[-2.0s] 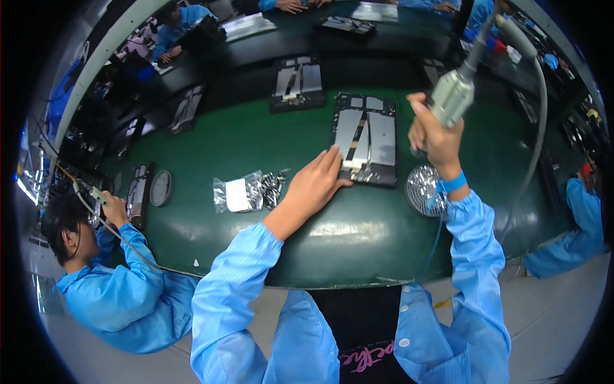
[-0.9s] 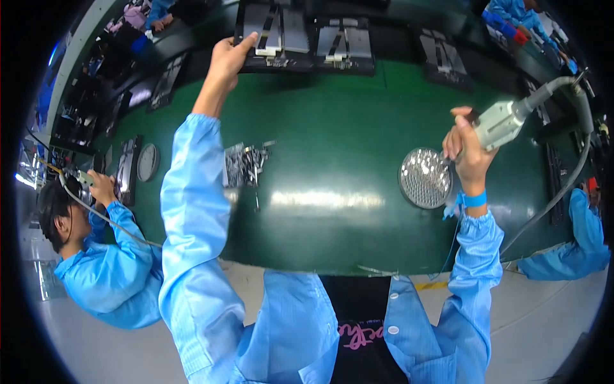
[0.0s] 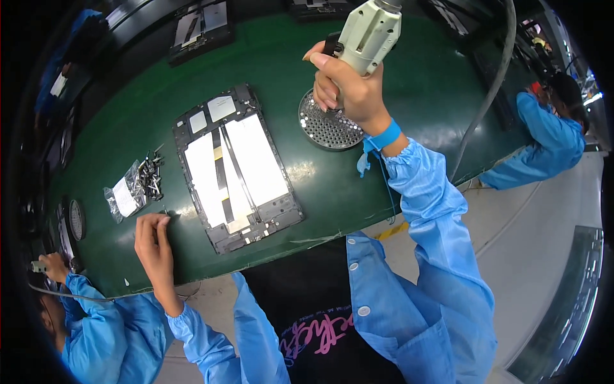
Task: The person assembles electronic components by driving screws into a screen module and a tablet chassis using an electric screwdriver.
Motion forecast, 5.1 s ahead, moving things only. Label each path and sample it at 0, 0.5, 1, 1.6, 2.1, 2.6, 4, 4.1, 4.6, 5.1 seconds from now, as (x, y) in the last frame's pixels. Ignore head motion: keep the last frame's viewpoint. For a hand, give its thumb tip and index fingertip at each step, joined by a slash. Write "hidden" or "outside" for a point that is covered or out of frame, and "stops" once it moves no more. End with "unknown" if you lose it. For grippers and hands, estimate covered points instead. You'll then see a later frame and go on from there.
pale green electric screwdriver: (368, 36) (372, 42) (376, 44) (363, 46) (389, 45) (379, 46) (174, 74) (174, 72) (173, 74) (168, 80)
small thin black component: (168, 213) (139, 131) (149, 132) (165, 124) (178, 118) (189, 125) (190, 154) stops
left hand: (167, 222)/(164, 220) (133, 136)/(135, 121) (140, 145)/(139, 131) (147, 138)/(147, 128) (175, 122)/(177, 118) (187, 129)/(190, 123) (202, 153)/(208, 147) stops
right hand: (317, 59)/(312, 60) (323, 59)/(314, 62) (321, 62)/(318, 63) (312, 65)/(308, 60) (339, 56)/(317, 44) (324, 60)/(306, 54) (153, 109)/(152, 118) (154, 107)/(154, 116) (157, 101)/(155, 112) (146, 117)/(149, 123)

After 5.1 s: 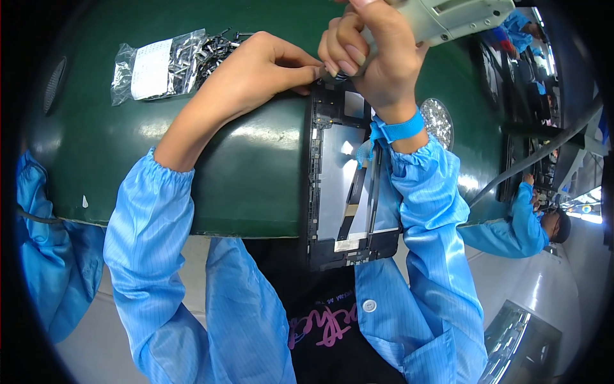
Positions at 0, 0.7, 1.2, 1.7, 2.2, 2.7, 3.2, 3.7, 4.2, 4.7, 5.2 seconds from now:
pale green electric screwdriver: (456, 14) (414, 12) outside (518, 82) (513, 119) (497, 114) (506, 120) (515, 126) (509, 120) (507, 116) (507, 114)
black tablet chassis with silver panel: (352, 175) (352, 175) (352, 175) (345, 72) (430, 19) outside stops
black tablet chassis with silver panel: outside outside outside outside outside outside outside (370, 141) (363, 137) stops
small thin black component: hidden hidden hidden hidden hidden hidden hidden hidden (233, 34) outside (281, 3)
left hand: (318, 76)/(320, 73) (311, 74)/(308, 81) (336, 242)/(324, 176) (273, 131)/(296, 75) (389, 38)/(390, 10) outside outside (289, 142)/(257, 150) (231, 37)/(220, 31) outside (264, 5)/outside
right hand: outside outside/(345, 6) (343, 1)/(338, 16) (497, 64)/(492, 50) (495, 101)/(495, 93) (478, 99)/(480, 88) (485, 103)/(485, 94) (491, 108)/(489, 95) (488, 107)/(475, 98) (481, 98)/(469, 90) (480, 96)/(468, 89)

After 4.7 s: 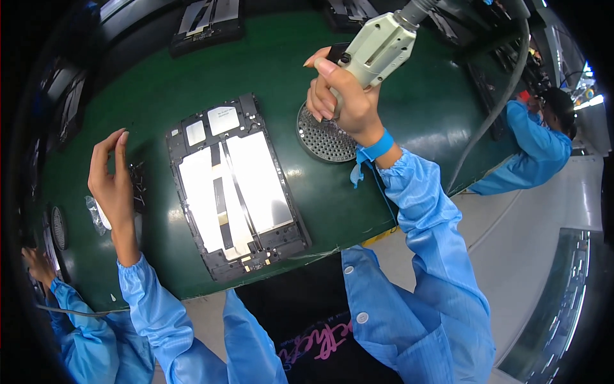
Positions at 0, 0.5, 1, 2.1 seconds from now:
pale green electric screwdriver: (377, 52) (378, 50) (363, 45) (387, 54)
small thin black component: (128, 130) (138, 130) (138, 128) (183, 132)
left hand: (123, 140)/(122, 132) (129, 142)/(129, 129) (135, 140)/(134, 132) (177, 137)/(179, 131)
right hand: (323, 64)/(311, 67) (323, 62)/(314, 65) (308, 61)/(303, 57) (332, 59)/(311, 59)

